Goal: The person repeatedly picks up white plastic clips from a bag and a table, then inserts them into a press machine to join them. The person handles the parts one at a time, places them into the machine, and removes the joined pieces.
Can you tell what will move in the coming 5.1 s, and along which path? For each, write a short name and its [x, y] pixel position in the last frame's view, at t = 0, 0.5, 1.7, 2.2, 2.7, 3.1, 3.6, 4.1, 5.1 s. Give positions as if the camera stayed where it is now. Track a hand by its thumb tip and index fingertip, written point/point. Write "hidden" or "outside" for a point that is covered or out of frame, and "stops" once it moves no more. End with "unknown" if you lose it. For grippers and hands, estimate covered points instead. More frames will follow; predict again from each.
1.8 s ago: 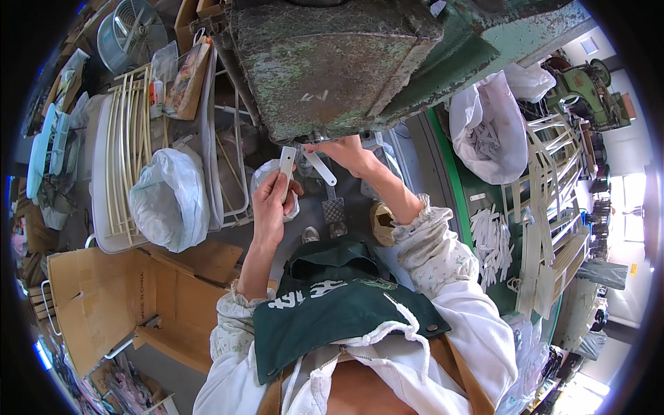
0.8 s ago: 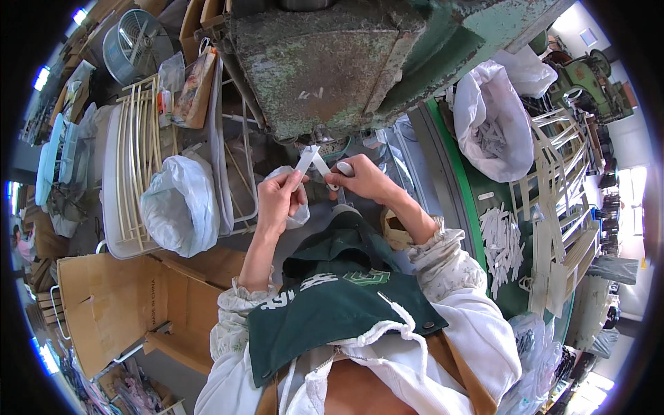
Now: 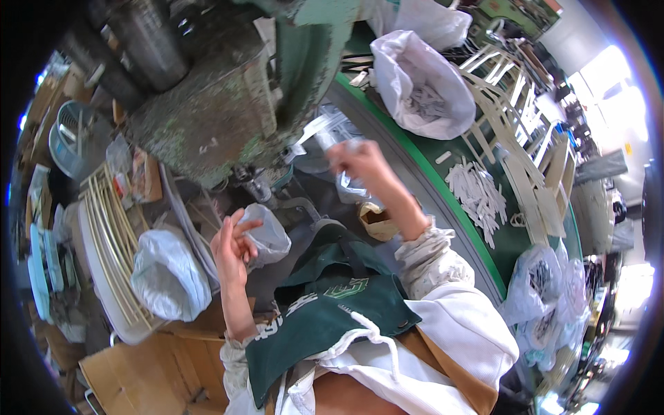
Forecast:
white flat strip with rounded end: [292, 184] [285, 183] hidden hidden hidden hidden hidden [289, 165] [303, 183]
white flat strip with square end: hidden hidden hidden hidden hidden hidden [218, 247] [251, 214] [284, 221]
small bunch of white strips: hidden hidden hidden hidden hidden [150, 280] [213, 262] [245, 221] [262, 243]
left hand: [225, 220]/[247, 214] [265, 197]/[276, 197] [175, 262]/[173, 267] [185, 260]/[182, 269] [176, 279]/[177, 284] [156, 278]/[160, 280] [218, 256]/[221, 249] [249, 216]/[254, 214] [256, 226]/[273, 219]
right hand: [336, 148]/[331, 156] [278, 189]/[269, 180] [280, 156]/[280, 148] [275, 156]/[272, 149] [274, 156]/[270, 150] [281, 155]/[277, 150] [286, 146]/[283, 143] [274, 178]/[272, 177] [285, 206]/[280, 201]

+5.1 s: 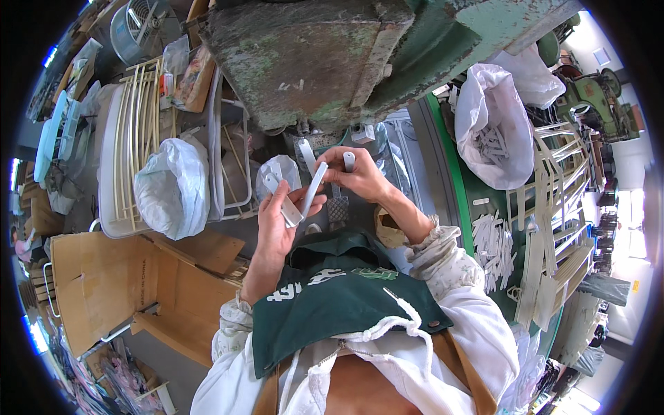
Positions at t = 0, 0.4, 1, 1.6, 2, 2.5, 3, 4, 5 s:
white flat strip with rounded end: [308, 158] [313, 162] [316, 164] [322, 156] [502, 135] hidden hidden hidden hidden
white flat strip with rounded end: [349, 162] [342, 163] [334, 164] [343, 155] [328, 152] [310, 148] [320, 155] stops
white flat strip with square end: [313, 189] [283, 161] [294, 156] [293, 150] [491, 128] hidden hidden hidden hidden
white flat strip with square end: hidden [253, 158] [279, 149] [272, 141] [275, 151] [277, 162] [271, 170] [283, 165] [293, 155]
small bunch of white strips: [282, 200] [250, 174] [270, 166] [265, 156] [265, 164] [266, 173] [264, 191] [272, 175] [268, 167]
left hand: [284, 182]/[303, 182] [278, 174]/[283, 175] [288, 160]/[293, 167] [284, 159]/[290, 164] [262, 182]/[264, 185] [285, 170]/[285, 170] [272, 176]/[276, 175] [283, 169]/[291, 169] [287, 162]/[290, 171]
right hand: [321, 175]/[318, 168] [318, 162]/[322, 155] [314, 163]/[313, 175] [319, 160]/[318, 173] [482, 135]/[475, 142] [312, 150]/[306, 154] [325, 128]/[326, 120] [305, 140]/[308, 140] [316, 161]/[320, 174]

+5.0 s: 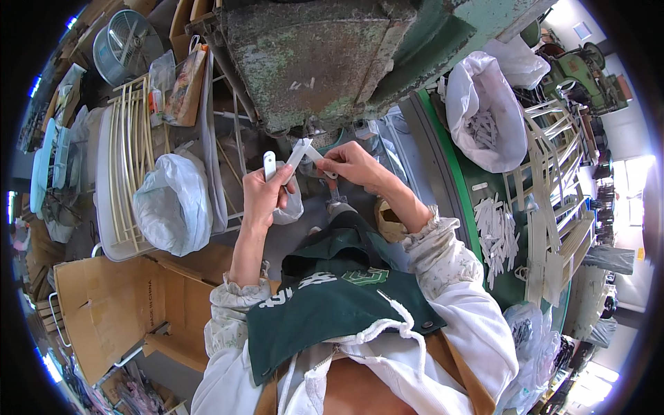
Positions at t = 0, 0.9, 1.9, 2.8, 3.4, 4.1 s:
white flat strip with rounded end: [321, 162] [475, 120] hidden hidden hidden hidden
white flat strip with square end: [295, 159] [473, 103] hidden hidden hidden hidden
small bunch of white strips: [271, 173] [252, 207] [328, 214] [353, 211] [343, 210] [346, 212]
left hand: [290, 166]/[293, 175] [266, 191]/[271, 193] [341, 207]/[343, 212] [364, 207]/[367, 213] [355, 203]/[358, 209] [358, 207]/[361, 213]
right hand: [318, 163]/[323, 175] [471, 122]/[460, 124] [474, 217]/[471, 198] [480, 199]/[489, 182] [473, 200]/[480, 194] [500, 189]/[500, 189]

